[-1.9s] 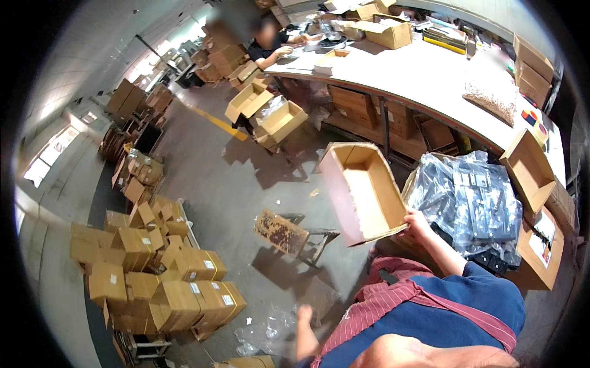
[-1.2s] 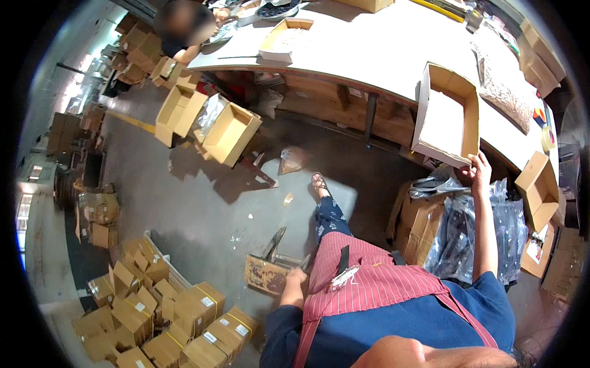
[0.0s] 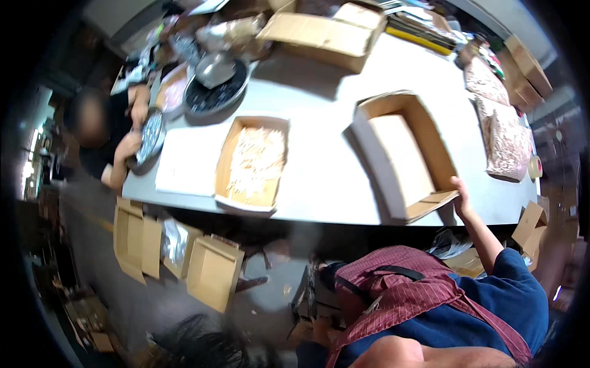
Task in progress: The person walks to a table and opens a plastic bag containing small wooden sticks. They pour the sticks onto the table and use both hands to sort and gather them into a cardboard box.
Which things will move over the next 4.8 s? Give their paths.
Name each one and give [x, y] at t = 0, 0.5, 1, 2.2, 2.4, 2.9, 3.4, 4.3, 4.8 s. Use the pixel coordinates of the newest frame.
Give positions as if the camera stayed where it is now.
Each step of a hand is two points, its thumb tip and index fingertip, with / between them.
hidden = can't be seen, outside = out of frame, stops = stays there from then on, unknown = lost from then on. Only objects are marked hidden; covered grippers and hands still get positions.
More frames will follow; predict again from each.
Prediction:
empty white-sided cardboard box: [405, 156] [408, 183] [455, 201] [500, 214] [499, 213] [533, 188] stops
worn wooden stool: [309, 322] [308, 276] hidden hidden hidden hidden hidden hidden hidden
large clear plastic bag for wooden sticks: [507, 147] [507, 147] [507, 147] [506, 152] [488, 140] [486, 121] [481, 133] [468, 143] [466, 133]
heap of small wooden sticks: [507, 147] [507, 147] [507, 147] [504, 152] [486, 140] [484, 125] [478, 137] [466, 146] [464, 137]
left hand: [330, 319]/[327, 322] [314, 282]/[310, 286] [320, 257]/[313, 265] [485, 137]/[479, 144] [449, 117]/[446, 121] [432, 82]/[430, 88] [453, 80]/[449, 100] [438, 122]/[435, 127] [444, 115]/[442, 124]
right hand: [454, 174]/[447, 173] [455, 178]/[456, 168] [495, 203]/[494, 188] [510, 181]/[508, 177] [510, 179]/[508, 176] [494, 129]/[489, 120] [452, 110]/[450, 118] [445, 125]/[440, 131] [435, 99]/[441, 94]

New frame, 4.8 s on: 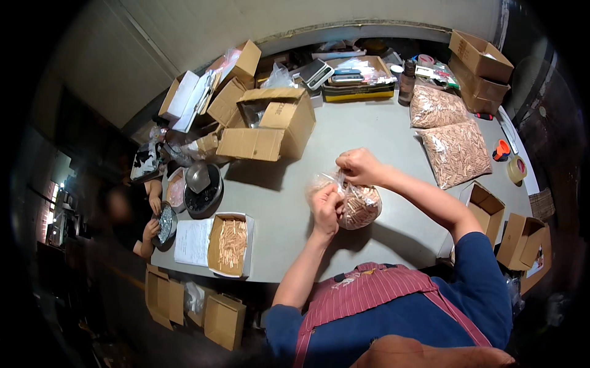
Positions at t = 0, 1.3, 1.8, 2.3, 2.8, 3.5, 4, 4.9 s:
large clear plastic bag for wooden sticks: [356, 204] [340, 135] [338, 139] [336, 142] [349, 152] [342, 152] [343, 163] [343, 157]
heap of small wooden sticks: [359, 206] [347, 142] [346, 144] [344, 151] [352, 158] [346, 162] [345, 169] [346, 167]
left hand: [339, 192]/[338, 201] [323, 147]/[322, 153] [321, 173]/[319, 177] [322, 185]/[320, 188] [316, 199]/[305, 193] [312, 206]/[294, 199] [323, 202]/[300, 193] [320, 202]/[300, 193]
right hand: [343, 173]/[348, 166] [328, 139]/[333, 135] [333, 125]/[338, 121] [323, 143]/[321, 135] [368, 118]/[369, 124] [370, 116]/[370, 122] [379, 131]/[380, 136] [374, 110]/[370, 116]

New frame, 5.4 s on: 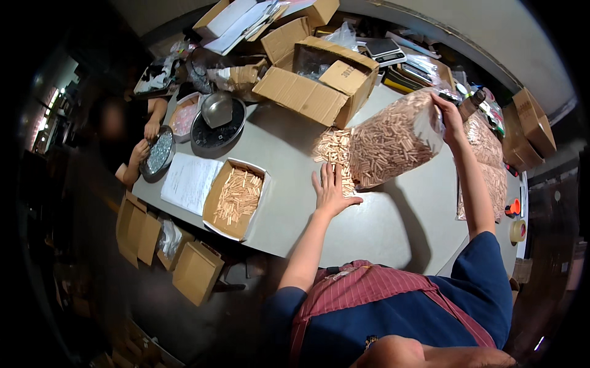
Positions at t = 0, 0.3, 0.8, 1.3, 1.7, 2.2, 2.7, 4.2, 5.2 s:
large clear plastic bag for wooden sticks: [395, 141] [395, 134] [400, 132] [406, 131] [409, 127] [421, 127] [411, 137] [398, 140] [396, 120]
heap of small wooden sticks: [376, 150] [376, 146] [375, 148] [372, 152] [370, 151] [367, 151] [379, 162] stops
right hand: [433, 92]/[427, 97] [429, 80]/[422, 86] [436, 75]/[427, 81] [438, 75]/[432, 85] [441, 73]/[435, 81] [450, 73]/[444, 81] [400, 96]/[403, 117] [381, 182]/[415, 163] [374, 179]/[411, 158]

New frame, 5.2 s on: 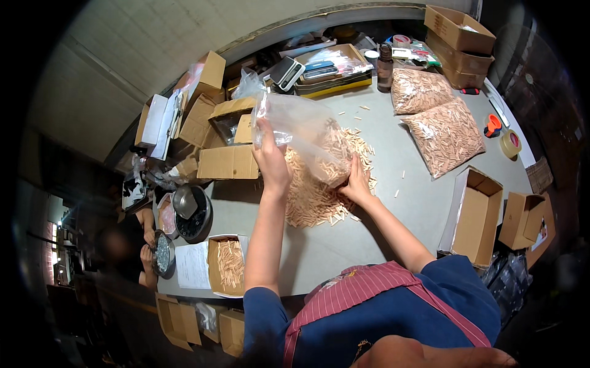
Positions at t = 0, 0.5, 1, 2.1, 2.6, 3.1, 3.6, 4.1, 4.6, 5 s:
large clear plastic bag for wooden sticks: [306, 136] [289, 141] [260, 137] [228, 221] [286, 278] [284, 300] [255, 264] [300, 218] [326, 171] [323, 157]
left hand: [260, 119]/[270, 106] [247, 121]/[259, 111] [223, 122]/[239, 103] [217, 244]/[226, 224] [279, 295]/[280, 287] [269, 313]/[265, 305] [270, 251]/[273, 245] [344, 201]/[342, 179] [306, 213]/[288, 209] [297, 204]/[301, 199]
right hand: [334, 191]/[355, 152] [334, 191]/[355, 158] [340, 257]/[331, 240] [289, 216]/[286, 209] [273, 258]/[267, 267] [284, 289]/[274, 284] [315, 196]/[302, 191] [354, 165]/[363, 168] [363, 134]/[365, 124] [362, 120]/[363, 113]

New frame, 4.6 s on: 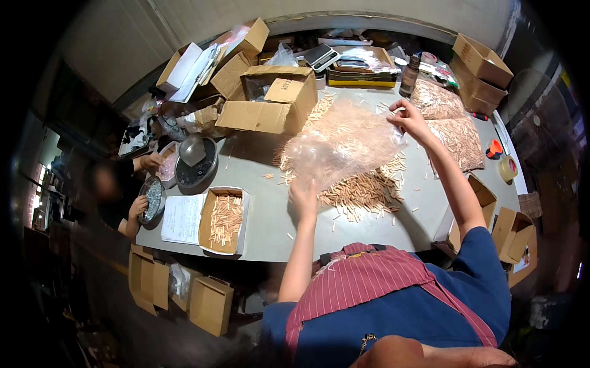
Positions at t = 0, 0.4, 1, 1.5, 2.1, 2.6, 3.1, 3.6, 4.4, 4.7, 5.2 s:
large clear plastic bag for wooden sticks: [346, 144] [346, 132] [350, 140] [346, 131] [374, 135] [391, 141] [403, 153] [409, 162] [414, 177] [409, 179] [391, 219]
left hand: [316, 182]/[298, 176] [308, 173]/[312, 170] [292, 215]/[271, 212] [284, 182]/[286, 174] [311, 151]/[301, 145] [332, 136]/[320, 117] [351, 148]/[353, 145] [365, 153]/[364, 139] [365, 170]/[366, 172] [352, 172]/[347, 168] [359, 186]/[360, 185]
right hand: [388, 119]/[390, 112] [390, 106]/[391, 102] [410, 110]/[410, 104] [409, 101]/[408, 101] [428, 120]/[428, 116] [450, 127]/[450, 122] [457, 142]/[457, 137] [455, 141]/[457, 139] [457, 139]/[458, 140] [462, 136]/[461, 138] [407, 220]/[395, 201]

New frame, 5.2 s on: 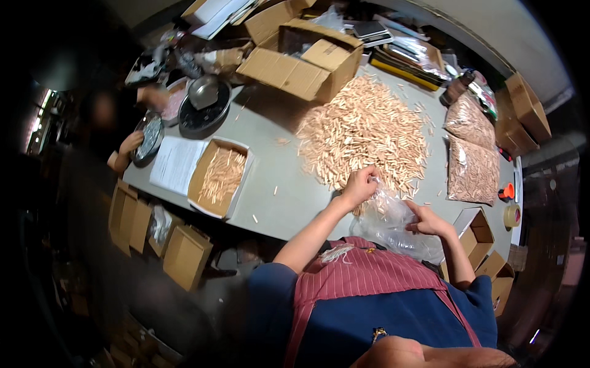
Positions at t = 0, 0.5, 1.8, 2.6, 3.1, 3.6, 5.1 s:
large clear plastic bag for wooden sticks: [395, 225] [403, 196] outside hidden hidden hidden hidden
stack of small clear zip bags: hidden hidden hidden hidden [438, 71] [428, 76] [426, 76]
left hand: [374, 181]/[376, 180] [266, 213]/[254, 204] outside [284, 215]/[288, 209] [288, 175]/[290, 164] stops
right hand: [409, 231]/[404, 207] [418, 195]/[414, 185] [313, 170]/[304, 158] [426, 153]/[423, 148] [441, 77]/[438, 87] [436, 86]/[435, 87] [428, 79]/[420, 73]

